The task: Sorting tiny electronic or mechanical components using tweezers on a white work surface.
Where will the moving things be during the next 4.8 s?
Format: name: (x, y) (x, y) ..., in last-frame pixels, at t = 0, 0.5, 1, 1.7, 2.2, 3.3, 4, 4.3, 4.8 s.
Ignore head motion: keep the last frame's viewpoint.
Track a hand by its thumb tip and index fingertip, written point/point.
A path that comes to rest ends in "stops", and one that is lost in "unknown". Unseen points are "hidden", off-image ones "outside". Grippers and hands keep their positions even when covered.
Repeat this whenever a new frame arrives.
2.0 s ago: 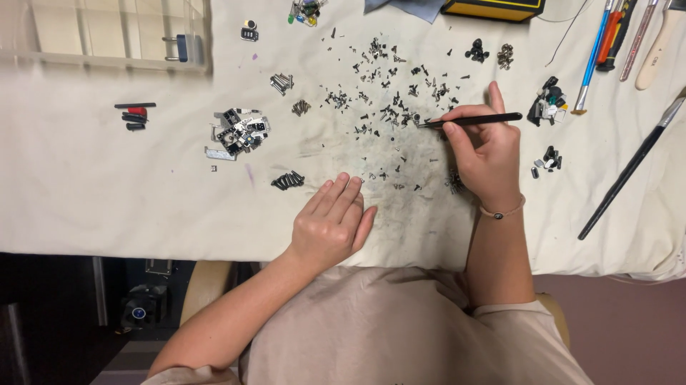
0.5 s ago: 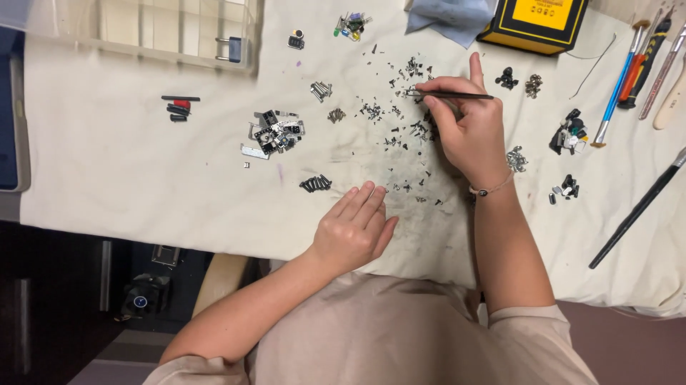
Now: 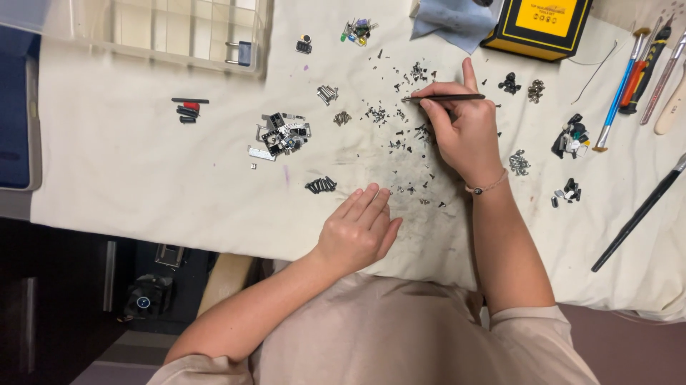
black tweezers: (447, 97) (530, 92) (595, 114) (553, 112) (493, 121) (454, 136) (449, 113) (464, 108) (481, 108)
left hand: (400, 218)/(386, 214) (401, 215)/(388, 211) (401, 219)/(389, 213) (399, 218)/(387, 211) (399, 222)/(387, 215) (399, 223)/(385, 218) (399, 223)/(384, 219) (400, 223)/(381, 228) (400, 223)/(382, 227)
right hand: (426, 99)/(415, 101) (504, 87)/(499, 85) (574, 105)/(570, 100) (532, 103)/(540, 93) (467, 117)/(466, 118) (437, 131)/(434, 123) (430, 112)/(425, 109) (453, 107)/(462, 97) (466, 104)/(474, 94)

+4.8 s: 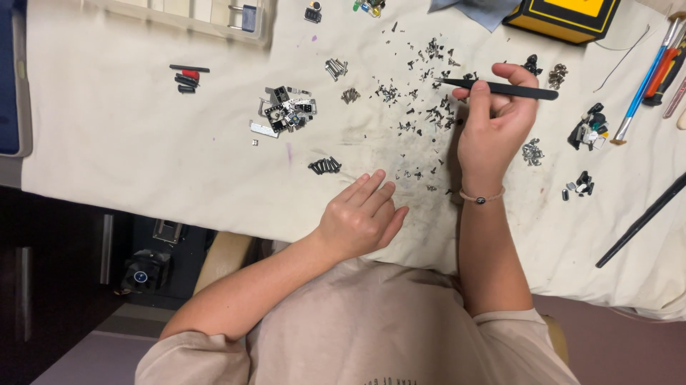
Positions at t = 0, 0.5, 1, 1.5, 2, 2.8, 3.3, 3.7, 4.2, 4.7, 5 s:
black tweezers: (501, 89) (461, 91) (444, 94) (488, 105) (604, 149) (584, 192) (561, 198) (570, 204) (581, 216) (563, 220) (566, 221)
tiny silver screw: hidden hidden hidden (415, 94) (557, 127) (533, 166) (509, 187) (510, 193) stops
left hand: (407, 207)/(387, 210) (407, 206)/(386, 211) (407, 207)/(387, 209) (406, 208)/(392, 202) (409, 204)/(393, 204) (407, 206)/(394, 201) (471, 205)/(474, 169) (518, 211)/(523, 188) (510, 201)/(509, 199) (452, 175)/(455, 172) (449, 184)/(455, 181)
right hand: (485, 83)/(495, 73) (443, 87)/(457, 84) (428, 95)/(438, 93) (469, 98)/(485, 97) (603, 149)/(613, 149) (578, 185)/(598, 189) (553, 195)/(567, 190) (565, 199)/(582, 195) (569, 210)/(586, 208) (551, 211)/(569, 212) (554, 213)/(572, 211)

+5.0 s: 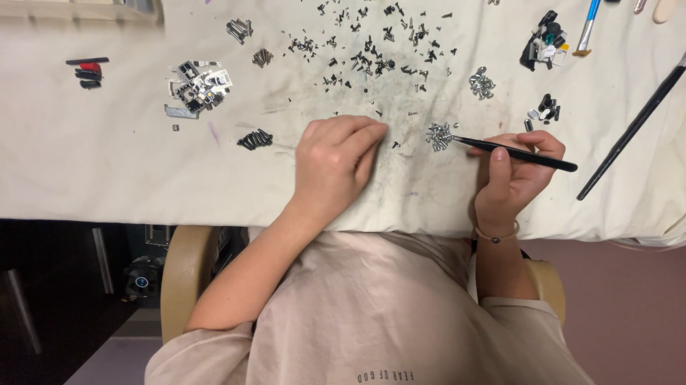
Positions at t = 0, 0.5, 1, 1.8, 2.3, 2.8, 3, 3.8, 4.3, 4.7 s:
black tweezers: (517, 153) (522, 141) (519, 140) (521, 142) (529, 147) (530, 144) (530, 145) (548, 140) (429, 83) (423, 76)
tiny silver screw: (453, 137) (457, 123) (455, 124) (459, 125) (465, 123) stops
left hand: (378, 135)/(385, 130) (413, 120)/(418, 128) (423, 123)/(423, 129) (316, 51)/(312, 55) (308, 41)/(310, 39) (296, 45)/(315, 27) (318, 59)/(322, 48) (347, 168)/(317, 188) (342, 174)/(324, 185) (344, 174)/(324, 186)
right hand: (502, 147)/(522, 140) (505, 131)/(529, 126) (502, 130)/(525, 124) (507, 136)/(526, 128) (515, 141)/(531, 142) (520, 138)/(533, 143) (520, 139)/(531, 142) (538, 130)/(544, 133) (408, 78)/(403, 80) (403, 71)/(398, 75)

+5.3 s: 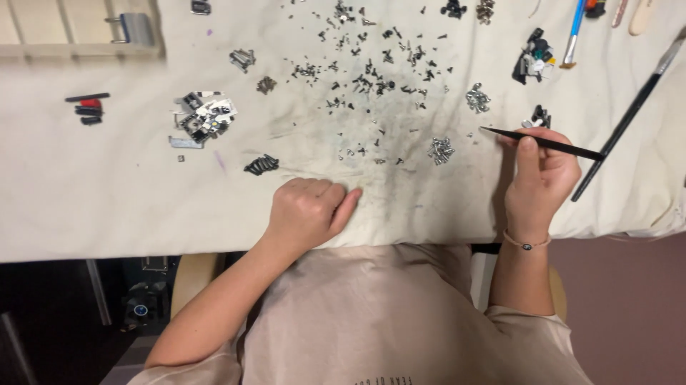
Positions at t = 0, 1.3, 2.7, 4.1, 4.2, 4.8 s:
black tweezers: (544, 143) (534, 151) (536, 162) (546, 172) (546, 164) (519, 93)
left hand: (356, 190)/(329, 209) (355, 193)/(330, 210) (433, 179)/(423, 174) (401, 221)/(381, 225) (371, 209)/(353, 217) (362, 203)/(337, 215)
right hand: (529, 136)/(525, 133) (521, 145)/(534, 151) (523, 153)/(522, 159) (525, 156)/(537, 152) (526, 146)/(533, 145) (497, 77)/(490, 75)

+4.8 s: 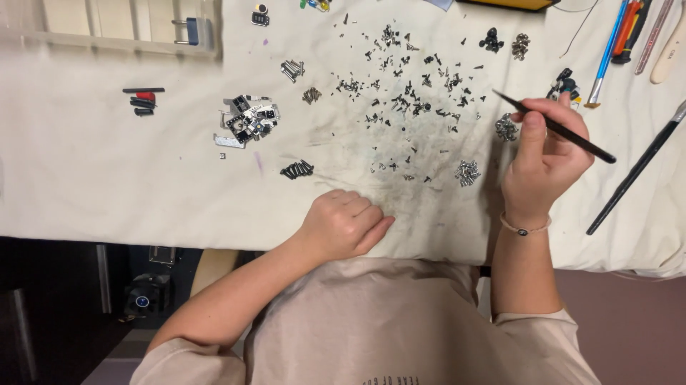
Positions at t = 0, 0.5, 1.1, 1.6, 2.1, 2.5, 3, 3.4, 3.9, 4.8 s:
black tweezers: (555, 126) (517, 118) (516, 121) (523, 157) (491, 165) (457, 166) (426, 164) (493, 162) (567, 188) (556, 189)
right hand: (536, 110)/(528, 107) (491, 100)/(486, 99) (497, 113)/(505, 103) (503, 148)/(508, 145) (465, 159)/(468, 155) (439, 161)/(450, 158) (407, 160)/(418, 158) (469, 149)/(486, 148) (558, 174)/(565, 182) (546, 176)/(556, 180)

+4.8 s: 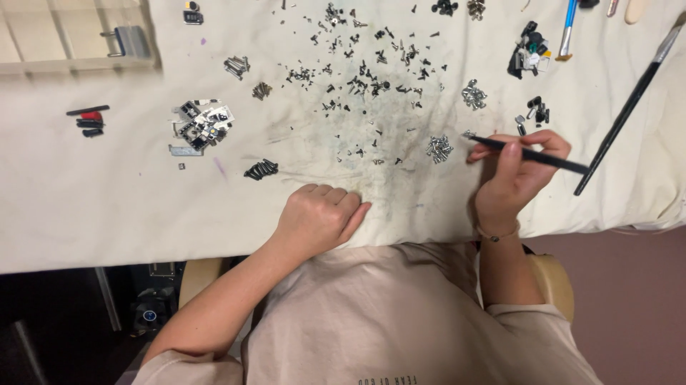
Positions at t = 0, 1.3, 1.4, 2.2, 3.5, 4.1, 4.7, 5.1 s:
black tweezers: (528, 154) (397, 158) (399, 158) (520, 156) (530, 163) (390, 163) (388, 164) (527, 165)
right hand: (516, 142)/(528, 144) (381, 152)/(388, 149) (380, 153)/(388, 148) (505, 142)/(515, 143) (523, 154)/(539, 144) (373, 161)/(382, 158) (374, 159)/(379, 157) (517, 152)/(526, 156)

